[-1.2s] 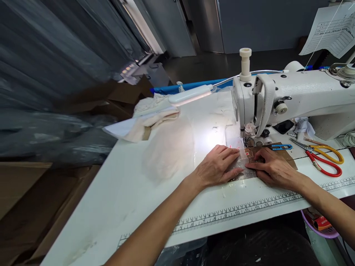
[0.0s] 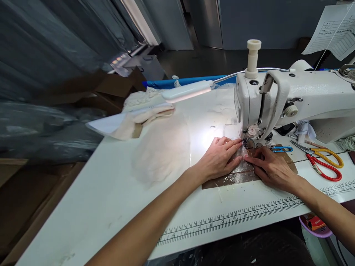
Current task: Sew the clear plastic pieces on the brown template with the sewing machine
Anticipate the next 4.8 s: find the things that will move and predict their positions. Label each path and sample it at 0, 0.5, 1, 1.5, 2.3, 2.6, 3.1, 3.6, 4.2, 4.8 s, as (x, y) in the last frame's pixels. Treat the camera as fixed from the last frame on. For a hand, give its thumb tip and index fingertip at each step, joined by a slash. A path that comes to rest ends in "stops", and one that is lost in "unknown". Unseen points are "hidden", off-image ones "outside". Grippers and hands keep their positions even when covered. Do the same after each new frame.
translucent sheer piece: (240, 151) (240, 151) (240, 151) (241, 153) (242, 154) (241, 154) (241, 152) (240, 152) (239, 148) (237, 143)
left hand: (241, 156)/(244, 145) (241, 157)/(245, 145) (241, 157)/(242, 146) (240, 170)/(243, 168) (243, 169)/(244, 169) (241, 172)/(244, 169) (242, 173)/(244, 169) (239, 173)/(243, 169) (238, 171)/(243, 164) (239, 168)/(245, 156)
right hand: (255, 165)/(243, 158) (255, 165)/(243, 158) (254, 164)/(243, 158) (255, 165)/(245, 157) (255, 164)/(244, 157) (255, 165)/(244, 157) (255, 163)/(243, 159) (252, 163)/(243, 159) (252, 161)/(242, 155) (251, 159)/(243, 153)

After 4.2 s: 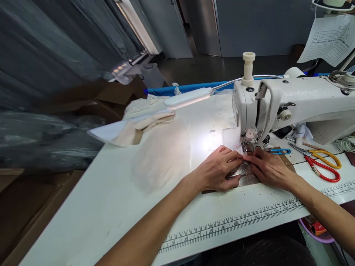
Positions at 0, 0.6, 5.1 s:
left hand: (238, 174)/(243, 167) (239, 171)/(244, 159) (226, 177)/(230, 168)
right hand: (252, 163)/(242, 158) (251, 162)/(243, 156) (319, 199)/(309, 193)

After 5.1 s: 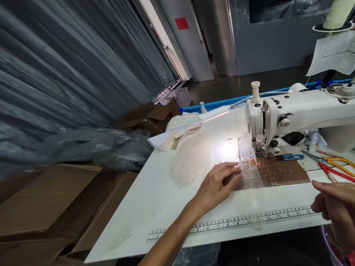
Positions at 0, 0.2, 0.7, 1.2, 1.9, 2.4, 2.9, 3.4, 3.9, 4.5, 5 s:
translucent sheer piece: (247, 174) (249, 174) (263, 197) (253, 200) (249, 173) (245, 170) (252, 166) stops
left hand: (240, 177)/(243, 170) (240, 170)/(241, 172) (266, 182)/(257, 181) (245, 177)/(242, 175) (241, 148)/(241, 148) unknown
right hand: (321, 195)/(305, 183) (307, 185)/(294, 174) (272, 167)/(259, 162) (260, 179)/(251, 186) (257, 165)/(258, 166) (257, 159)/(259, 165) (260, 162)/(259, 163) (259, 169)/(255, 168) (263, 161)/(257, 161) (259, 167)/(251, 162) (260, 167)/(252, 162)

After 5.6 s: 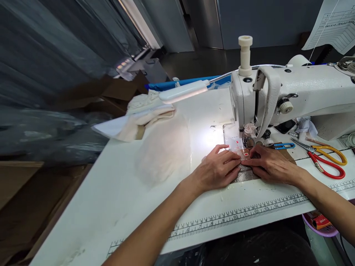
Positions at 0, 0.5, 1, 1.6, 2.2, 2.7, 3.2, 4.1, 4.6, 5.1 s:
translucent sheer piece: (239, 158) (238, 156) (239, 152) (239, 152) (240, 152) (239, 152) (240, 152) (238, 148) (238, 146) (235, 142)
left hand: (240, 166)/(242, 165) (239, 157)/(241, 152) (240, 154)/(243, 146) (240, 153)/(244, 145) (242, 153)/(245, 144) (240, 158)/(243, 159) (241, 165)/(244, 166) (239, 165)/(245, 160) (240, 163)/(243, 154) (242, 162)/(241, 150)
right hand: (251, 166)/(241, 165) (252, 165)/(241, 164) (253, 163)/(244, 162) (252, 161)/(243, 160) (252, 160)/(242, 158) (253, 160)/(243, 158) (253, 160)/(243, 158) (252, 159)/(241, 156) (251, 157)/(242, 152) (253, 147)/(252, 153)

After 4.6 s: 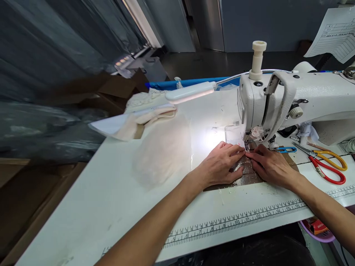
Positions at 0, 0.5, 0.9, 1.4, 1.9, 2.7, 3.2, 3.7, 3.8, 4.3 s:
translucent sheer piece: (240, 149) (237, 145) (236, 145) (233, 142) (234, 139) (236, 144) stops
translucent sheer piece: hidden hidden hidden hidden hidden (168, 166) (218, 171) (233, 173) (234, 173) (261, 203)
left hand: (243, 166)/(246, 157) (245, 165)/(243, 152) (245, 163)/(244, 148) (237, 148)/(235, 140) (230, 134)/(237, 131) (165, 157)/(166, 158) (220, 181)/(225, 180) (220, 160)/(222, 158) (221, 159)/(223, 160) (262, 188)/(252, 184)
right hand: (253, 160)/(244, 155) (255, 150)/(254, 156) (263, 149)/(261, 149) (269, 148)/(262, 146) (269, 152)/(263, 147) (270, 155)/(265, 149) (269, 154)/(265, 150) (270, 154)/(266, 151) (270, 154)/(266, 151) (263, 190)/(240, 177)

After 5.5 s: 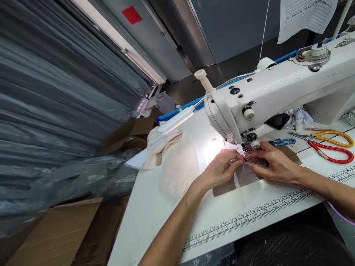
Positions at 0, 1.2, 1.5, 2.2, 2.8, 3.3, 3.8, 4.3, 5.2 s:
translucent sheer piece: (243, 176) (236, 173) (234, 167) (239, 165) (238, 166) (238, 168) (238, 166) (239, 164) (240, 163)
left hand: (243, 160)/(245, 164) (234, 149)/(234, 150) unknown
right hand: (250, 164)/(245, 160) (246, 164)/(248, 164) (247, 160)/(242, 158) (251, 157)/(241, 155) (249, 157)/(241, 154) (247, 160)/(239, 156) (251, 161)/(242, 160) (254, 160)/(242, 160) (256, 160)/(245, 162)

